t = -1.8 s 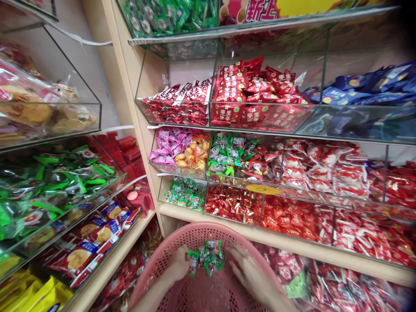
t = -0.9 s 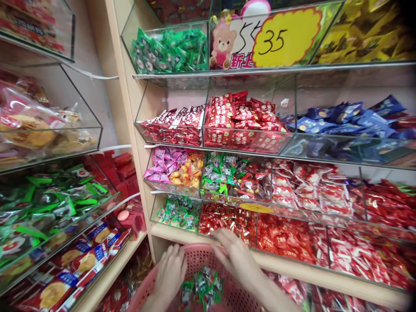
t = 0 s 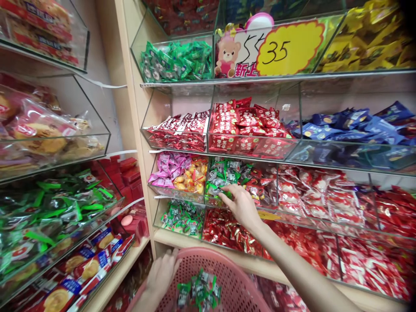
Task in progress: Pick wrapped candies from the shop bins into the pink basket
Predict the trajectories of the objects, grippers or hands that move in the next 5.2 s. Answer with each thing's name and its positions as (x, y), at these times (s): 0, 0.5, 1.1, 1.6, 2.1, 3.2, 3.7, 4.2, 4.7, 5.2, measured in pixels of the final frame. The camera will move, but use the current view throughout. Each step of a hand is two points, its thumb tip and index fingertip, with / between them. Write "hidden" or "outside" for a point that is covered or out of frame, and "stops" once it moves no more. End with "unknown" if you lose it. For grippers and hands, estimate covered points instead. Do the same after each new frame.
pink perforated plastic basket: (202, 291) (201, 294) (200, 302) outside (200, 300) (202, 284) (201, 287) (202, 285) (201, 303) (200, 309)
green and clear wrapped candy: (220, 192) (217, 188) (214, 235) (208, 263) (195, 282) hidden hidden hidden hidden hidden
green and clear wrapped candy: hidden hidden hidden hidden hidden (229, 174) (232, 171) (244, 184) (222, 238) (204, 272)
right hand: (221, 193)/(220, 192) (222, 187)/(221, 187) (228, 240)/(225, 235) (222, 279)/(212, 269) (196, 293)/(194, 290) (228, 182)/(225, 170) (229, 176)/(231, 168) (241, 190)/(246, 175) (222, 246)/(223, 227) (203, 278)/(207, 269)

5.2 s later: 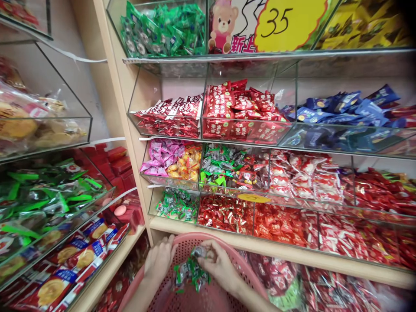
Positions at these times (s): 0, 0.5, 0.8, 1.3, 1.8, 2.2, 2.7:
pink perforated plastic basket: (196, 284) (197, 284) (197, 275) (198, 267) (200, 267) (199, 264) (198, 275)
green and clear wrapped candy: (200, 253) (196, 263) hidden hidden hidden hidden hidden
green and clear wrapped candy: hidden hidden hidden hidden (232, 165) (232, 165) (211, 197)
right hand: (199, 258)/(202, 250) (196, 248)/(200, 264) (193, 248)/(198, 256) (204, 224)/(204, 223) (235, 170)/(232, 171) (235, 164)/(238, 170) (219, 201)/(224, 206)

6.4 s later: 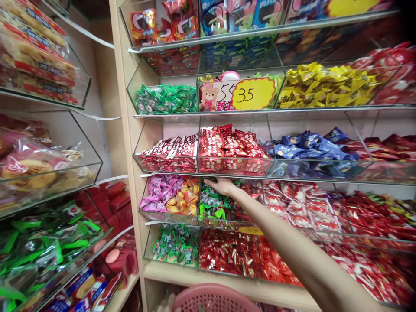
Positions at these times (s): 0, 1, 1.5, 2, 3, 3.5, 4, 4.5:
pink perforated plastic basket: (213, 302) hidden hidden hidden outside outside outside outside
green and clear wrapped candy: hidden (215, 192) (217, 189) (229, 197) outside hidden hidden hidden
right hand: (205, 180)/(208, 173) (216, 196)/(215, 192) (221, 195)/(218, 188) (231, 202)/(228, 202) outside outside (216, 226)/(217, 221) (213, 213)/(213, 216)

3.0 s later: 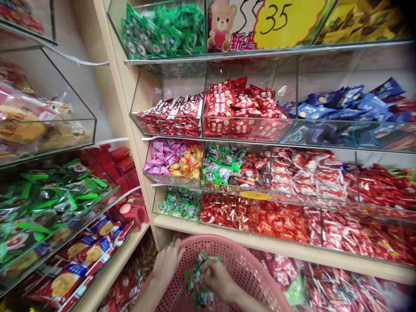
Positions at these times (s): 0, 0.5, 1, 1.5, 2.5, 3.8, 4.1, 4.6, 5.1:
pink perforated plastic basket: (211, 284) (210, 274) (208, 268) (207, 270) (208, 284) (211, 267) (211, 267) (211, 270) (210, 275)
green and clear wrapped candy: hidden hidden (213, 173) (213, 172) (215, 274) hidden hidden hidden hidden
green and clear wrapped candy: hidden hidden hidden hidden hidden hidden (221, 167) (229, 209) (219, 229)
right hand: (202, 278)/(202, 274) (209, 290)/(205, 269) (217, 188)/(219, 184) (215, 176)/(215, 179) (227, 291)/(225, 293) (227, 173)/(218, 172) (228, 173)/(220, 169) (234, 206)/(226, 205) (225, 229)/(219, 226)

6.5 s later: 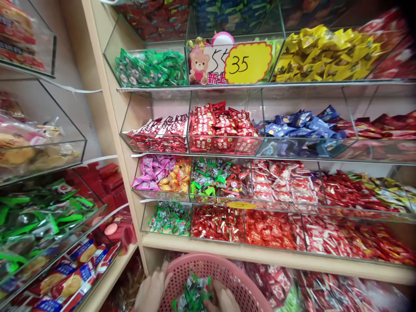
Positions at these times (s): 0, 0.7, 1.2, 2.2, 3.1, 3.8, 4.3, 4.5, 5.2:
pink perforated plastic basket: (205, 293) (206, 285) (206, 284) (207, 287) (203, 305) (205, 300) (206, 293) (206, 290) (206, 286)
green and clear wrapped candy: hidden hidden (219, 179) (217, 186) (202, 263) (194, 282) hidden hidden hidden

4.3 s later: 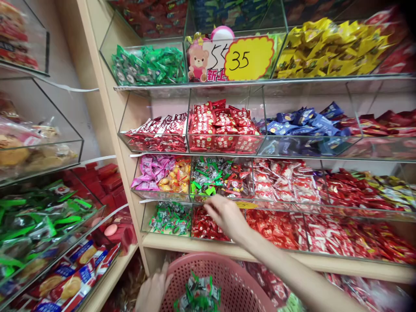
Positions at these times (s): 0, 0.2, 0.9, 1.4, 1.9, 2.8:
pink perforated plastic basket: (207, 293) (207, 290) (207, 287) (208, 298) (204, 309) (206, 294)
green and clear wrapped candy: hidden hidden (220, 174) (209, 208) (187, 288) hidden
right hand: (208, 205)/(204, 207) (221, 179)/(219, 181) (222, 171)/(221, 173) (214, 203)/(219, 205) (194, 281)/(190, 286) (186, 262)/(184, 265)

